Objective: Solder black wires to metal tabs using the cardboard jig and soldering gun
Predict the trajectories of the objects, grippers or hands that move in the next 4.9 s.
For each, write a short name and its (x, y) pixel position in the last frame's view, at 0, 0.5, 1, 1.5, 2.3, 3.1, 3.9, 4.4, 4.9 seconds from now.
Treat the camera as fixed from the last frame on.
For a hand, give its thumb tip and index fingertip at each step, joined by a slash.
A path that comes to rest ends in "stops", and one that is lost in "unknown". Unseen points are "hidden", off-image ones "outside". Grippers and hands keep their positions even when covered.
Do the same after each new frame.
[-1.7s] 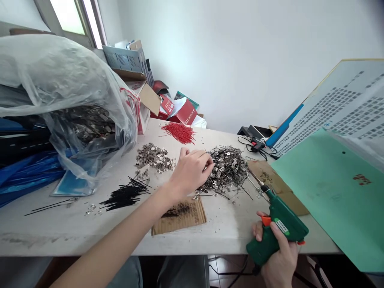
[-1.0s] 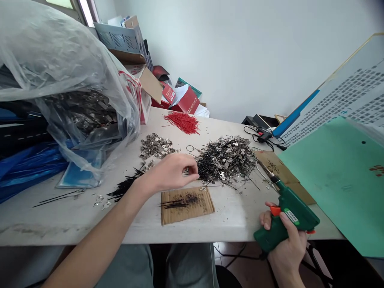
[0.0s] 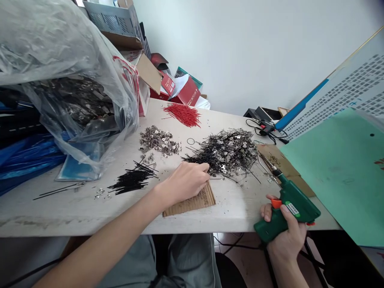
green soldering gun: (290, 205) (290, 204) (290, 204) (291, 204) (292, 208) (264, 235) (257, 228) stops
thin black wire: hidden hidden hidden hidden (191, 184) (201, 183) (199, 182) hidden hidden
left hand: (203, 179)/(198, 185) (203, 179)/(199, 186) (197, 175)/(197, 178) (176, 194)/(177, 200) (184, 189)/(186, 192) (194, 185)/(195, 189) stops
right hand: (282, 206)/(278, 199) (282, 206)/(278, 199) (283, 206)/(278, 200) (282, 206)/(277, 199) (284, 208)/(277, 201) (255, 242)/(244, 238) (247, 233)/(239, 233) (248, 227)/(239, 231) (247, 230)/(249, 248)

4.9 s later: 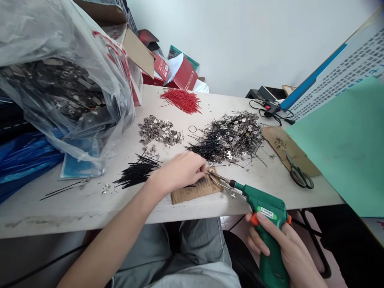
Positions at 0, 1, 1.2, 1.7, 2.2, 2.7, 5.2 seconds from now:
green soldering gun: (265, 208) (265, 211) (263, 210) (262, 212) (262, 213) (262, 213) (293, 215)
right hand: (257, 212)/(259, 228) (257, 215)/(272, 240) (255, 215)/(262, 234) (253, 214)/(254, 230) (255, 218)/(250, 228) (255, 219)/(248, 227) (279, 214)/(275, 209)

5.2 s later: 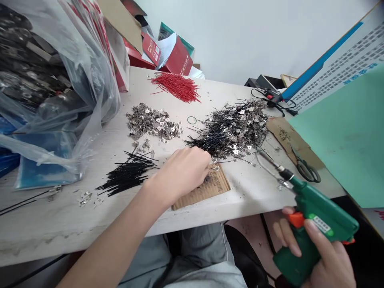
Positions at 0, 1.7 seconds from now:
green soldering gun: (317, 218) (316, 174)
left hand: (202, 166)/(200, 173) (204, 113)/(202, 115)
right hand: (299, 217)/(292, 210) (314, 173)/(300, 168)

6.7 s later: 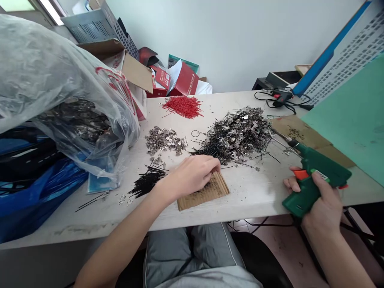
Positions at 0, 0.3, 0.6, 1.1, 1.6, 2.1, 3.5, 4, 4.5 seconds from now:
left hand: (208, 171)/(215, 174) (212, 172)/(220, 171) (213, 171)/(221, 170) (216, 173)/(219, 171) (218, 181)/(210, 178) (219, 178)/(212, 178) (191, 181)/(194, 187) (196, 180)/(198, 183) (220, 183)/(218, 184)

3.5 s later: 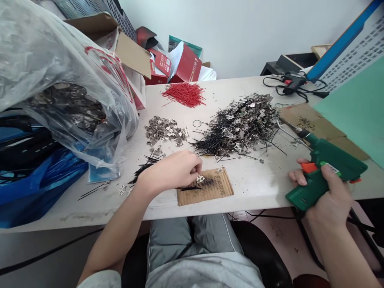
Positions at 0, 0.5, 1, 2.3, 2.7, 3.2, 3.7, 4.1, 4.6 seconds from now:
left hand: (191, 173)/(194, 178) (196, 172)/(199, 175) (221, 175)/(219, 176) (223, 173)/(219, 175) (223, 172)/(220, 176) (217, 170)/(219, 171) (198, 173)/(197, 173) (200, 177)/(198, 183) (220, 180)/(218, 183)

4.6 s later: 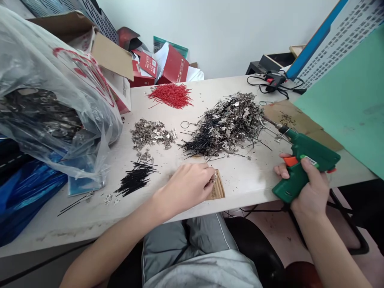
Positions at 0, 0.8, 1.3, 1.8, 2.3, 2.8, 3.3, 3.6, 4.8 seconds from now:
green soldering gun: (307, 157) (306, 157) (307, 157) (312, 162) (272, 168) (272, 168) (272, 170) (269, 173) (302, 170)
small clump of metal tabs: hidden hidden (213, 184) (222, 176) (230, 173) (228, 175) (234, 179) (234, 181) (217, 184)
left hand: (209, 181)/(208, 185) (207, 183)/(206, 190) (209, 183)/(209, 189) (221, 177)/(220, 178) (228, 177)/(228, 176) (230, 178)/(229, 175) (199, 186)/(204, 189) (225, 183)/(227, 180) (215, 187)/(213, 188)
right hand: (303, 159)/(295, 155) (302, 159)/(296, 154) (303, 160)/(298, 154) (292, 163)/(296, 158) (232, 174)/(238, 165) (232, 174)/(241, 167) (235, 177)/(244, 170) (233, 182)/(241, 172) (276, 177)/(284, 168)

